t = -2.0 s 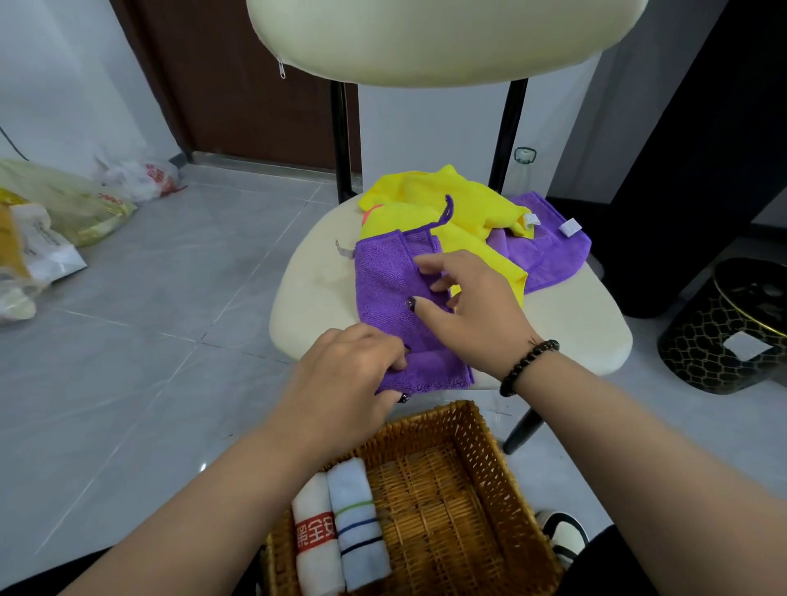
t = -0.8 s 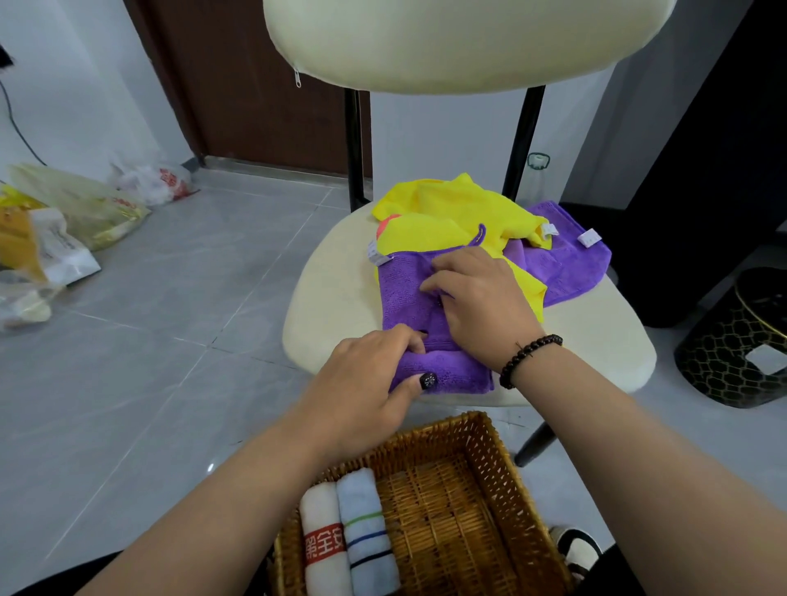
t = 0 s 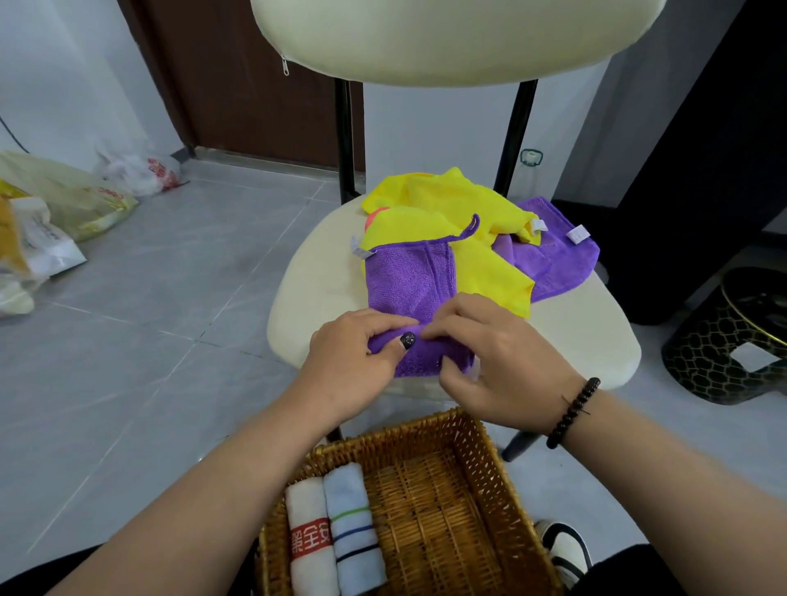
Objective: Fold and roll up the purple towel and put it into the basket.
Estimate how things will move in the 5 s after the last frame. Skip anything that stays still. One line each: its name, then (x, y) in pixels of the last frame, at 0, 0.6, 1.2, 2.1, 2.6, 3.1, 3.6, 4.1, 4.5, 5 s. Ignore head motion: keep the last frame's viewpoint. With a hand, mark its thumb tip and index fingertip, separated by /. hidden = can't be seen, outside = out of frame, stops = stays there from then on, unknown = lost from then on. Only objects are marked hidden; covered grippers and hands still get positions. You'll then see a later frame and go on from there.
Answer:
purple towel: (414, 307) (420, 331) (410, 324) (415, 286) (391, 322) (395, 401) (386, 540) (360, 581) outside outside
left hand: (407, 337)/(425, 322) (429, 393)/(418, 343) (405, 348)/(397, 332) (381, 292)/(392, 296) (385, 289)/(405, 279) (387, 368)/(393, 340) (377, 467)/(373, 458) (342, 549)/(347, 539) (340, 574)/(332, 570) outside
right hand: (443, 356)/(423, 338) (443, 368)/(426, 344) (436, 350)/(419, 322) (431, 288)/(432, 267) (408, 319)/(393, 313) (422, 378)/(417, 331) (410, 512)/(402, 488) (388, 554)/(389, 541) (375, 578)/(368, 572) outside

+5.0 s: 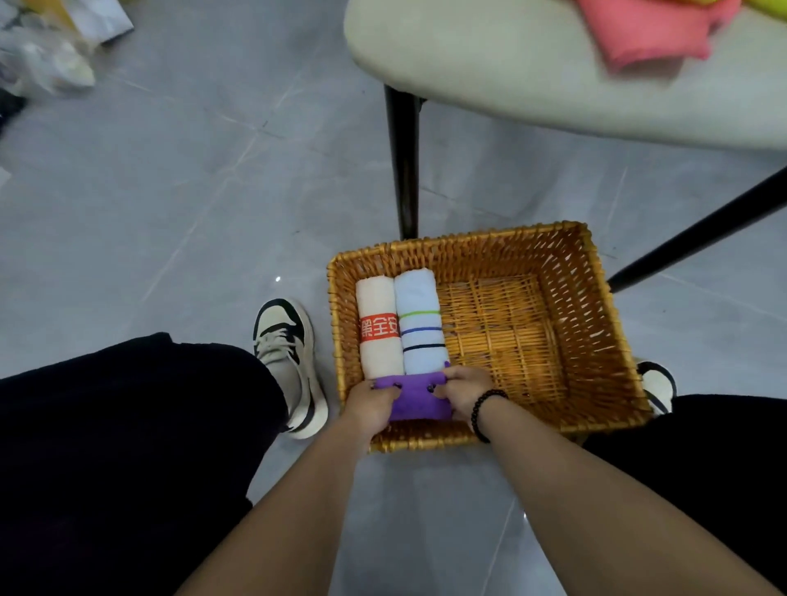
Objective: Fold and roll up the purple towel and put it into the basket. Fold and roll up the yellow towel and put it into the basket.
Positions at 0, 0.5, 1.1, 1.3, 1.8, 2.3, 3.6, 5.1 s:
purple towel: (416, 397) (411, 401) (407, 399) (407, 400) (404, 411) (404, 411) hidden hidden
lemon-yellow towel: (762, 6) (762, 6) (762, 6) (762, 6) (762, 6) (762, 6) outside outside
pink towel: (652, 30) (652, 30) (652, 30) (652, 30) (652, 30) (652, 30) (652, 30) outside
left hand: (398, 387)/(394, 382) (380, 392)/(380, 396) (390, 409)/(387, 395) (387, 408)/(385, 396) (374, 381)/(376, 379) (399, 353)/(418, 329) (709, 2)/outside outside
right hand: (429, 394)/(427, 381) (431, 399)/(429, 387) (413, 392)/(432, 384) (413, 388)/(433, 380) (440, 369)/(441, 363) (518, 336)/(511, 324) outside outside

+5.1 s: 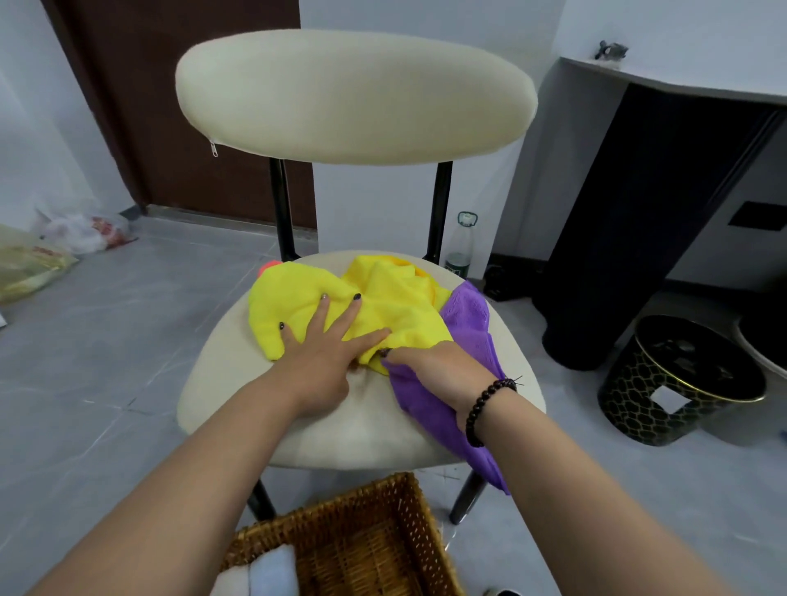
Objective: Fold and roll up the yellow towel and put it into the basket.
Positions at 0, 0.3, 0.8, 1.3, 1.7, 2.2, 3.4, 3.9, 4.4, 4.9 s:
purple towel: (457, 369) (472, 383) (474, 450) (507, 493) (463, 505) (437, 578) (322, 540) (326, 467) (317, 422) (335, 401)
lemon-yellow towel: (307, 310) (293, 297) (302, 302) (291, 299) (289, 292) stops
golden-yellow towel: (396, 292) (406, 319) (406, 319) (406, 319) (406, 319) (406, 319) (407, 353) (395, 323) (382, 290) (392, 277)
pink towel: (269, 267) (267, 260) (293, 365) stops
left hand: (328, 364)/(390, 322) (318, 352)/(373, 316) (388, 366)/(414, 342) (366, 376)/(373, 324) (422, 425)/(439, 422) outside/(389, 527) (205, 457)/(224, 470) (215, 374)/(231, 389) (203, 366)/(212, 356) (157, 370)/(151, 379)
right hand: (375, 356)/(389, 374) (408, 393)/(417, 385) (451, 360)/(419, 349) (501, 384)/(475, 372) (463, 378)/(450, 379) (363, 517)/(357, 473) (390, 415)/(428, 427) (407, 356)/(419, 367) (368, 289)/(405, 309) (429, 265)/(441, 256)

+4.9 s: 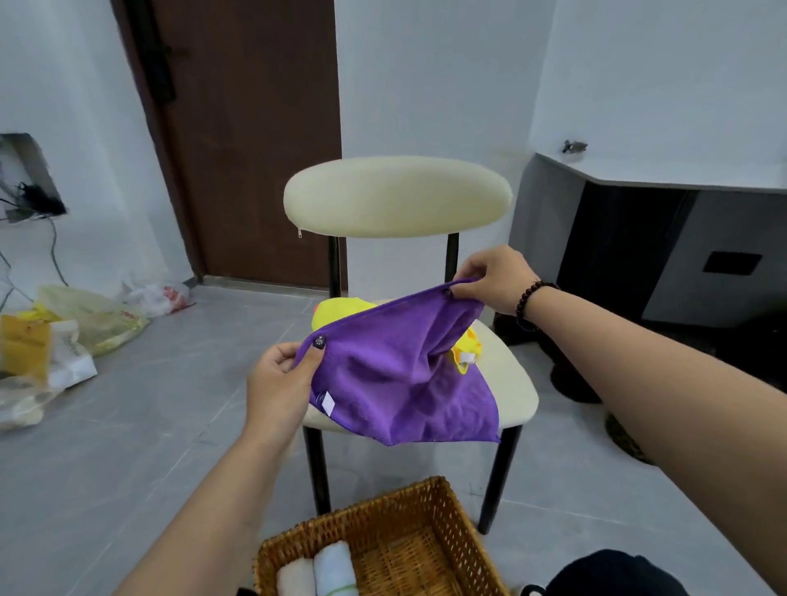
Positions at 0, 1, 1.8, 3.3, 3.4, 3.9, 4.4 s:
purple towel: (400, 371) (417, 324) (430, 186) (400, 384) (400, 385) (400, 384) (399, 356)
left hand: (318, 343)/(315, 348) (265, 153)/(266, 161) (256, 39)/(256, 34) (311, 342)/(316, 344) (320, 341)/(324, 343) (322, 340)/(326, 342) (308, 309)/(311, 308)
right hand: (450, 291)/(455, 286) (579, 175)/(572, 182) (596, 110)/(601, 85) (464, 320)/(460, 318) (460, 322)/(455, 319) (456, 317)/(450, 316) (486, 297)/(484, 293)

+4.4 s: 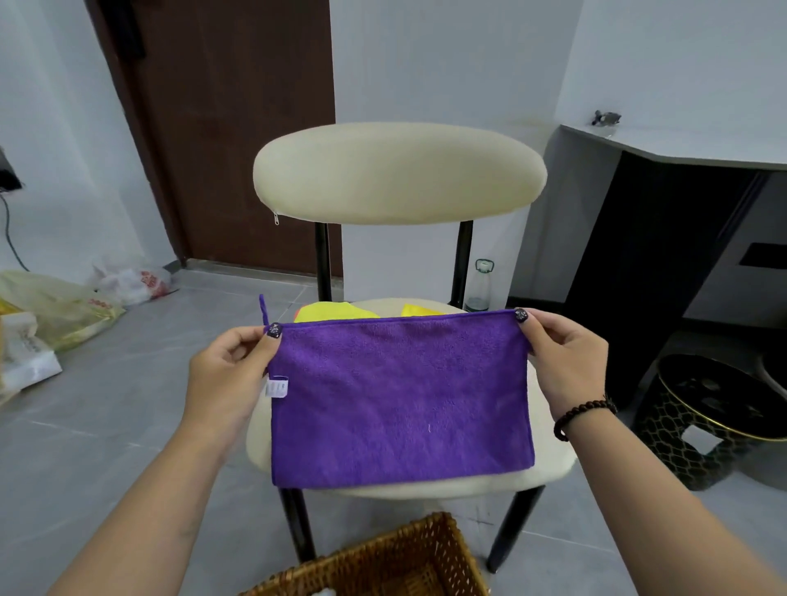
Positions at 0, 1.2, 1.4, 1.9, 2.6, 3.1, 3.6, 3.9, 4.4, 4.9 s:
purple towel: (401, 399) (396, 437) (397, 436) (390, 436) (403, 437) (402, 450) (408, 455) (406, 455) (398, 423) (389, 414)
left hand: (274, 331)/(278, 329) (297, 393)/(289, 384) (348, 419)/(335, 378) (349, 439)/(335, 399) (342, 488)/(321, 477) (309, 514)/(306, 517) (282, 507)/(295, 488) (279, 547)/(306, 501) (290, 428)/(303, 436) (292, 395)/(289, 411)
right hand: (520, 314)/(518, 310) (482, 388)/(474, 353) (443, 402)/(425, 353) (413, 430)/(431, 377) (404, 484)/(397, 514) (424, 491)/(431, 495) (519, 484)/(531, 452) (540, 542)/(516, 504) (498, 395)/(508, 414) (479, 368)/(487, 382)

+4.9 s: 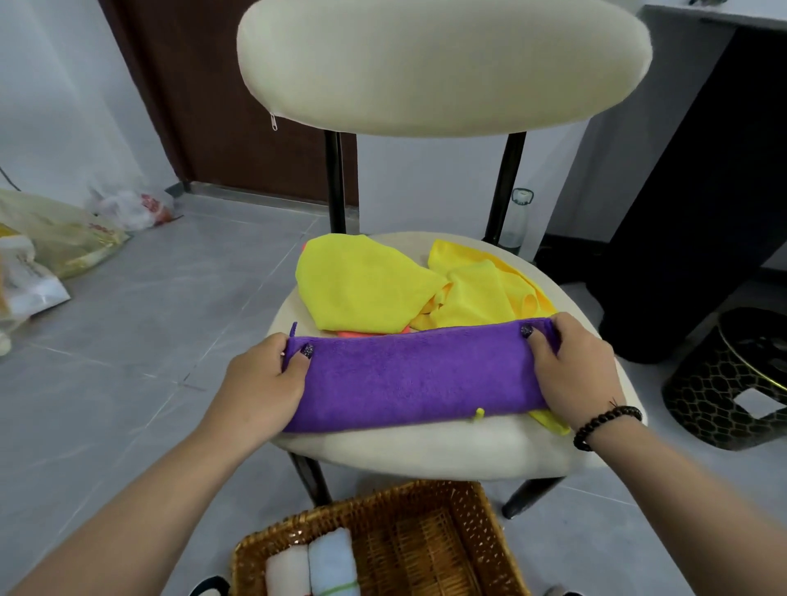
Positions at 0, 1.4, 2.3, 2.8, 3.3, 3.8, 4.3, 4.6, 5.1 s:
purple towel: (416, 376) (412, 374) (409, 401) (387, 321) (388, 329) (403, 331) (409, 344) (406, 341) (403, 334)
golden-yellow towel: (486, 292) (486, 292) (486, 292) (486, 292) (494, 305) (503, 297) (503, 307) stops
left hand: (298, 348)/(294, 368) (348, 374)/(339, 329) (350, 440)/(328, 417) (364, 413)/(360, 418) (362, 390)/(352, 418) (393, 401)/(384, 396) (385, 468)/(383, 411) (389, 487)/(397, 453) (376, 434)/(394, 417)
right hand: (532, 325)/(540, 342) (459, 373)/(483, 314) (488, 287)/(471, 276) (394, 200)/(379, 190) (439, 356)/(450, 311) (458, 355)/(444, 304) (431, 476)/(407, 407) (441, 505)/(429, 448) (433, 465)/(437, 430)

